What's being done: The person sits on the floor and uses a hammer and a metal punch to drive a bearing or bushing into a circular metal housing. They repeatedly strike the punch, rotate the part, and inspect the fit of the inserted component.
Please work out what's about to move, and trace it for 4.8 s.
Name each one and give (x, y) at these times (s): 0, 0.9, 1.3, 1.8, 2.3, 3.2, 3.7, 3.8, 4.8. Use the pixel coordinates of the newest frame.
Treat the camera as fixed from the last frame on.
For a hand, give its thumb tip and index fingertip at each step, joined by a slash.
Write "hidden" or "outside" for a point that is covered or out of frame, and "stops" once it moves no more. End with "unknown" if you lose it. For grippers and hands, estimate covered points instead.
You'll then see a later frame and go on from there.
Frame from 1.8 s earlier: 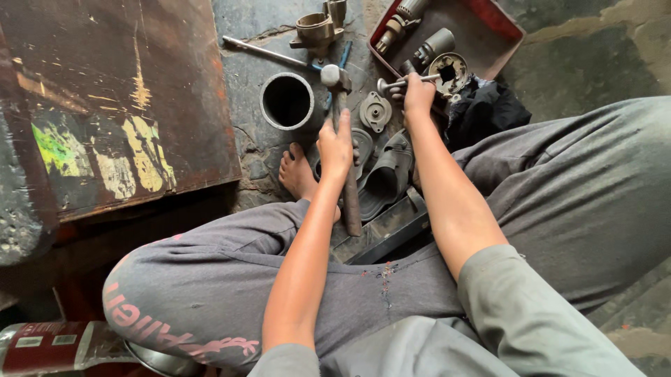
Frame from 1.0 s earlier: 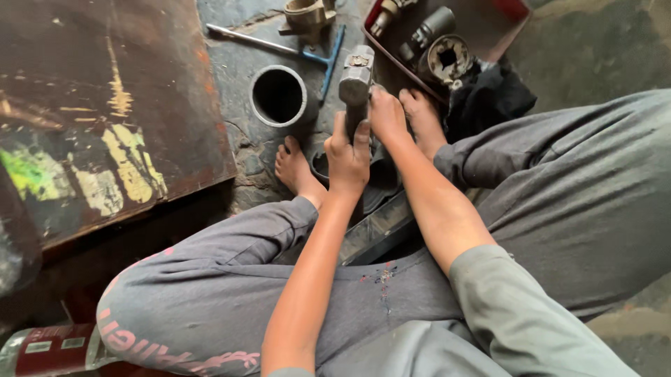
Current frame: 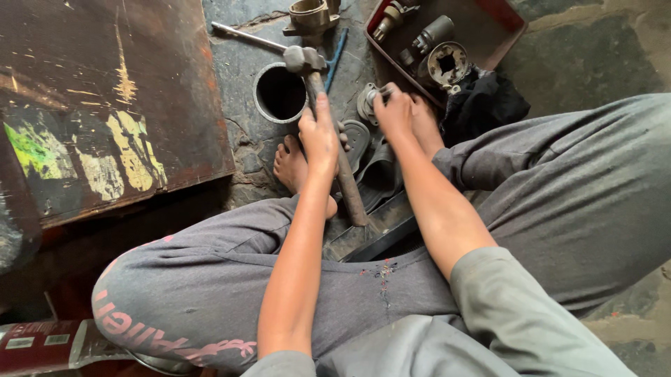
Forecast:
wooden-handled hammer: (325, 124) (361, 129) (332, 125) (338, 130) (354, 104) (333, 118) (349, 108) (350, 101) (334, 114)
valve-shaped metal punch: (382, 93) (382, 96) (417, 94) (377, 96) (377, 96) (414, 90) (380, 98) (378, 98) (404, 77)
left hand: (320, 95)/(330, 110) (371, 112)/(358, 115) (328, 90)/(339, 109) (343, 98)/(342, 109) (365, 104)/(357, 105) (326, 74)/(338, 98) (354, 87)/(351, 86) (359, 94)/(356, 93) (334, 72)/(342, 94)
right hand: (374, 85)/(381, 83) (375, 82)/(373, 91) (410, 71)/(397, 79) (365, 91)/(374, 90) (366, 92)/(374, 87) (405, 68)/(397, 79) (368, 91)/(377, 93) (366, 91)/(375, 93) (399, 70)/(395, 83)

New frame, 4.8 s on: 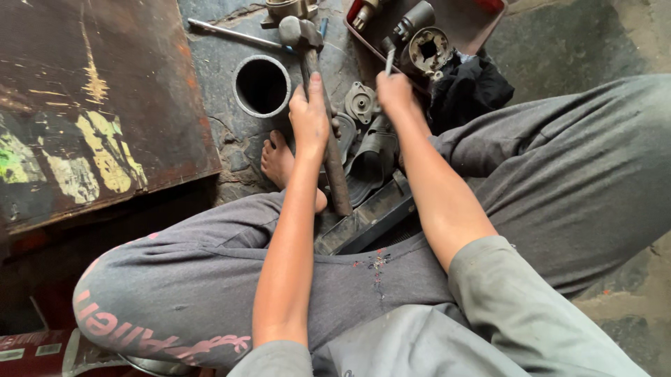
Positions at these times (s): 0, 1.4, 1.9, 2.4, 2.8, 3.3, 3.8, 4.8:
wooden-handled hammer: (319, 105) (324, 113) (336, 99) (319, 110) (313, 113) (327, 107) (325, 99) (335, 114)
valve-shaped metal punch: (389, 65) (351, 79) (352, 83) (394, 62) (346, 91) (374, 82) (401, 73) (381, 76)
left hand: (315, 61)/(326, 84) (327, 82)/(327, 98) (348, 96)/(332, 96) (309, 64)/(325, 85) (305, 75)/(317, 94) (345, 109)/(329, 108) (323, 67)/(323, 77) (342, 116)/(331, 116)
right hand: (383, 58)/(380, 72) (335, 73)/(347, 78) (341, 78)/(341, 76) (383, 40)/(372, 53) (331, 83)/(344, 87) (336, 98)/(343, 93) (397, 43)/(384, 56) (346, 83)/(348, 81)

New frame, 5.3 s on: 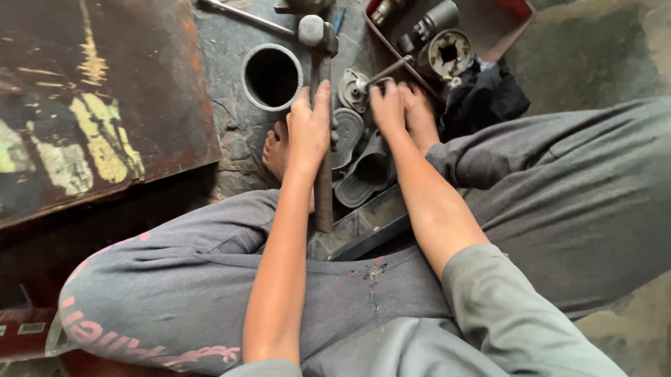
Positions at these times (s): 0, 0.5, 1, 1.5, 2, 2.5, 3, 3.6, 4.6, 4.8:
wooden-handled hammer: (321, 110) (281, 137) (299, 143) (322, 115) (343, 111) (333, 104) (300, 102) hidden hidden hidden
valve-shaped metal punch: (384, 73) (395, 65) (373, 76) (357, 81) (355, 80) (353, 80) (372, 78) (360, 81) (556, 177) hidden
left hand: (325, 86)/(326, 101) (282, 112)/(297, 126) (288, 105)/(307, 120) (330, 93)/(332, 101) (354, 95)/(335, 93) (347, 96)/(333, 97) (309, 69)/(301, 87) (259, 90)/(241, 81) unknown
right hand: (375, 74)/(381, 69) (380, 48)/(387, 63) (363, 68)/(372, 72) (346, 77)/(356, 79) (345, 79)/(349, 67) (346, 79)/(347, 68) (363, 76)/(370, 74) (344, 101)/(373, 81) (578, 158)/(255, 48) unknown

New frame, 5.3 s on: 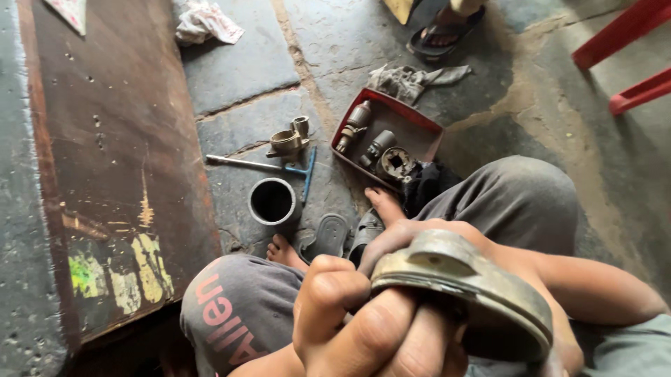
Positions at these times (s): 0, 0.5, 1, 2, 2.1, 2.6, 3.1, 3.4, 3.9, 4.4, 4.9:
valve-shaped metal punch: (448, 208) (434, 171) (381, 115) (416, 110) (421, 112) (425, 152) (421, 148) (439, 161) (399, 162) (439, 174) (403, 151)
circular metal housing: (459, 298) (402, 192) (331, 128) (339, 139) (342, 143) (340, 155) (366, 217) (379, 234) (381, 219) (353, 173) (338, 179)
left hand: (457, 292)/(450, 285) (403, 250)/(388, 191) (330, 158)/(330, 126) (318, 179)/(311, 128) (324, 188)/(314, 134) (336, 181)/(300, 150) (335, 225)/(327, 232) (348, 237)/(339, 254) (338, 230)/(322, 224) (342, 203)/(273, 184) (298, 190)/(265, 142)
right hand: outside/(405, 292) (418, 267)/(389, 130) (351, 166)/(338, 94) (383, 142)/(365, 102) (389, 149)/(372, 108) (382, 164)/(386, 120) (428, 242)/(433, 216) (439, 250)/(421, 211) (429, 243)/(433, 195) (407, 202)/(404, 155) (385, 162)/(368, 157)

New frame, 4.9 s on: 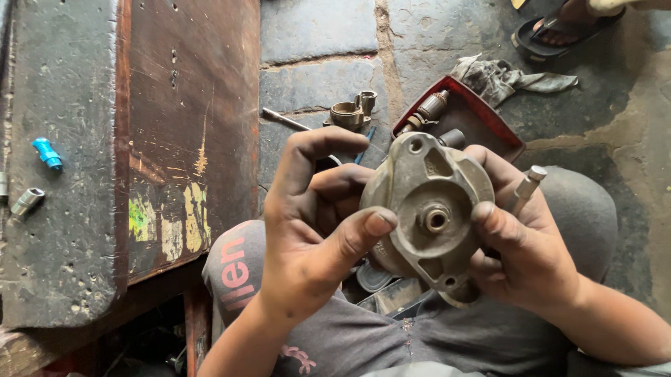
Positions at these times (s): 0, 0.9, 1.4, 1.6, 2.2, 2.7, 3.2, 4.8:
valve-shaped metal punch: (517, 199) (664, 229) hidden hidden hidden (393, 157) (385, 170) (377, 173)
circular metal housing: (432, 217) (489, 208) (468, 155) (418, 174) (383, 183) (374, 180) stops
left hand: (386, 222)/(353, 144) (510, 273)/(451, 111) (456, 209)/(438, 97) (417, 202)/(410, 148) (390, 176)/(387, 144) (305, 154)/(276, 124) (270, 145)/(257, 119) (78, 174)/outside
right hand: (493, 209)/(462, 186) (617, 215)/(573, 203) outside outside (593, 229)/(570, 196) (380, 154)/(386, 147) (374, 167)/(382, 162) (370, 171)/(375, 166)

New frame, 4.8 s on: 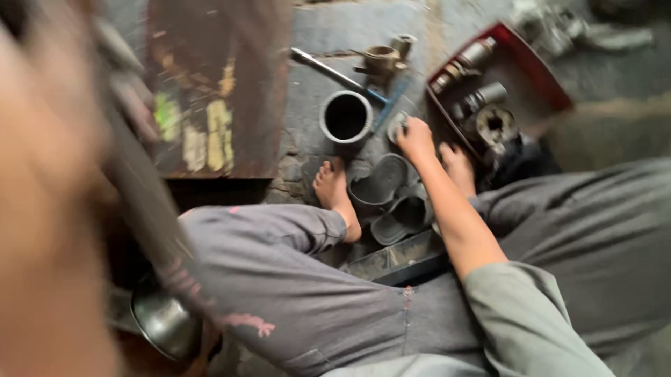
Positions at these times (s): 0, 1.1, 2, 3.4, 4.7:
wooden-handled hammer: (121, 157) (375, 141) (380, 116) (398, 132) (351, 118)
valve-shaped metal punch: (404, 128) (400, 126) (399, 125) (406, 127) (460, 117)
left hand: (103, 44)/outside (390, 151)/(376, 114) (393, 133)/(373, 87) (405, 151)/(394, 112) (366, 129)/(334, 82)
right hand: (397, 125)/(402, 120) (394, 120)/(398, 119) (392, 117)/(399, 120) (402, 123)/(404, 116) (459, 101)/(452, 107)

